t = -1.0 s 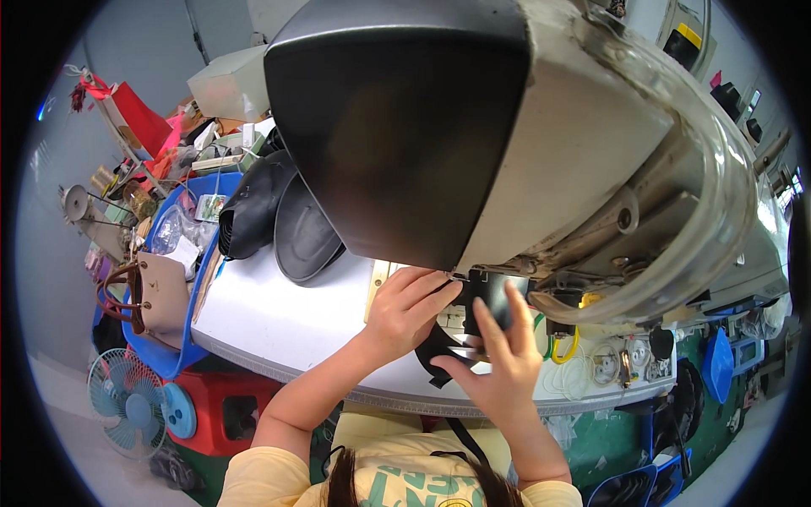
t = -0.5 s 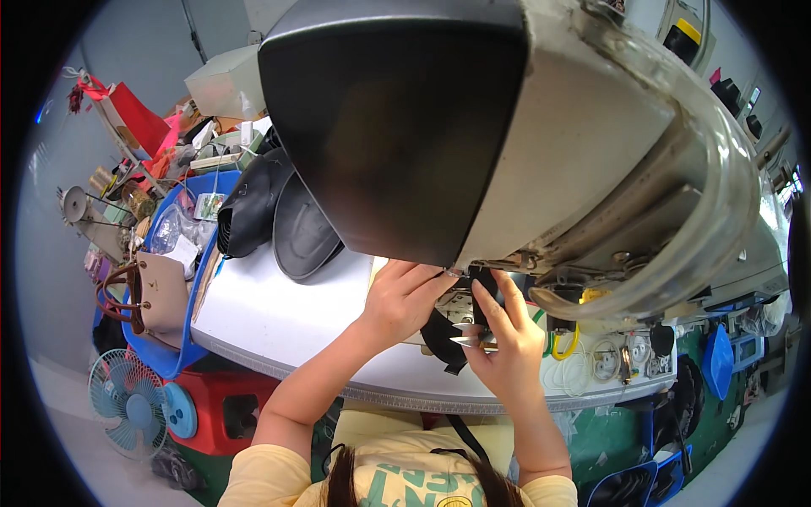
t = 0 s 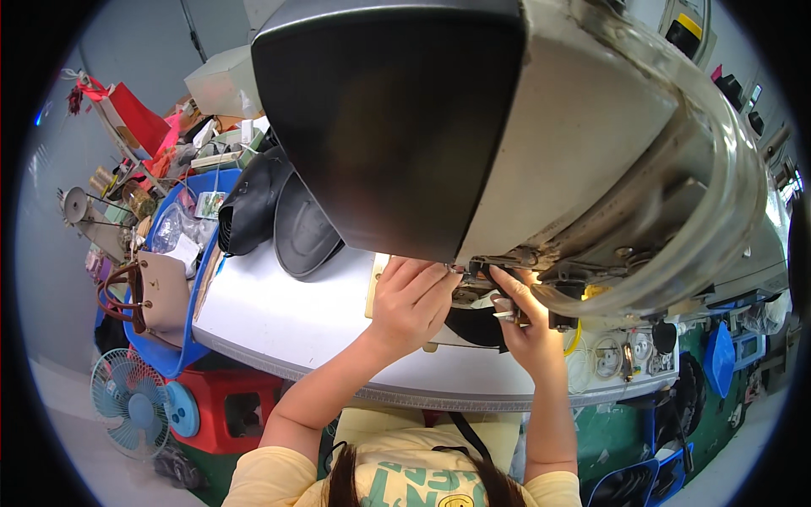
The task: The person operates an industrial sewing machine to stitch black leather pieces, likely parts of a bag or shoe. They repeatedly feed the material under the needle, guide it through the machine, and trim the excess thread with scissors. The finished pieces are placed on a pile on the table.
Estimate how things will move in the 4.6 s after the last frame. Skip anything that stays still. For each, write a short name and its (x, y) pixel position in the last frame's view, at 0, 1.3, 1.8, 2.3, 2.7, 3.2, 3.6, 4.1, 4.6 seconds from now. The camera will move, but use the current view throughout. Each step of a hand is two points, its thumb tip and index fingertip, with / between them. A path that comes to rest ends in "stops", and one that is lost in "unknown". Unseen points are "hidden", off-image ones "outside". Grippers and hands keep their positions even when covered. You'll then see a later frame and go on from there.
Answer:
black leather shoe upper: (466, 317) (405, 295) (405, 296) (405, 296) (401, 291) (407, 296) (408, 300) (420, 313) (435, 320)
small metal thread snips: (508, 313) (463, 375) (471, 369) (486, 358) (479, 352) (470, 353) (466, 351) (495, 337) (529, 311)
left hand: (447, 287)/(453, 276) (385, 317)/(393, 285) (390, 320)/(395, 290) (396, 319)/(396, 290) (408, 304)/(402, 276) (416, 318)/(419, 298) (350, 302)/(371, 279) (390, 356)/(400, 329) (433, 378)/(444, 374)
right hand: (503, 310)/(495, 276) (461, 349)/(465, 337) (472, 347)/(471, 331) (483, 335)/(480, 318) (466, 326)/(478, 300) (484, 331)/(473, 297) (486, 333)/(467, 298) (511, 324)/(481, 292) (511, 304)/(502, 296)

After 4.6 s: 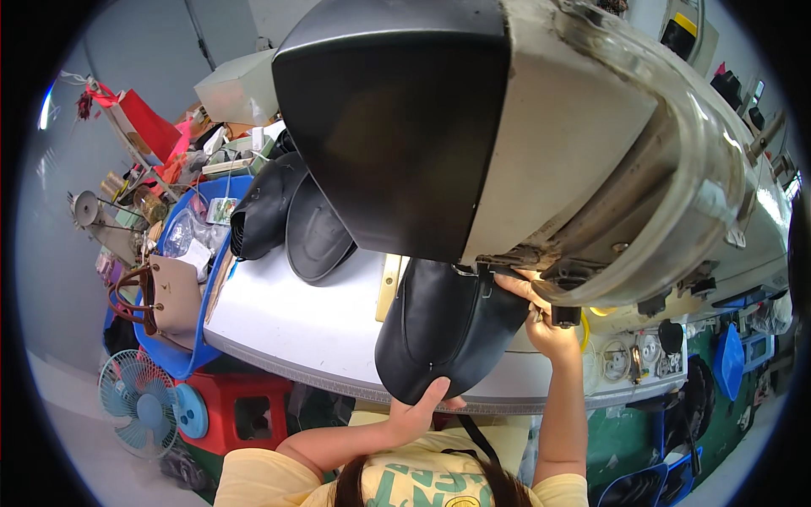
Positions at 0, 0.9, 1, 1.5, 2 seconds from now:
black leather shoe upper: (444, 323) (467, 302) (467, 305) (402, 281) (375, 309)
small metal thread snips: (536, 313) hidden hidden hidden (399, 312)
left hand: (441, 380)/(453, 376) (504, 388)/(505, 342) (498, 361)/(503, 314) (377, 261)/(377, 250) (347, 322)/(344, 285)
right hand: (518, 307)/(509, 299) (535, 248)/(541, 248) (535, 246)/(541, 246) (541, 255)/(544, 255) (400, 319)/(405, 306)

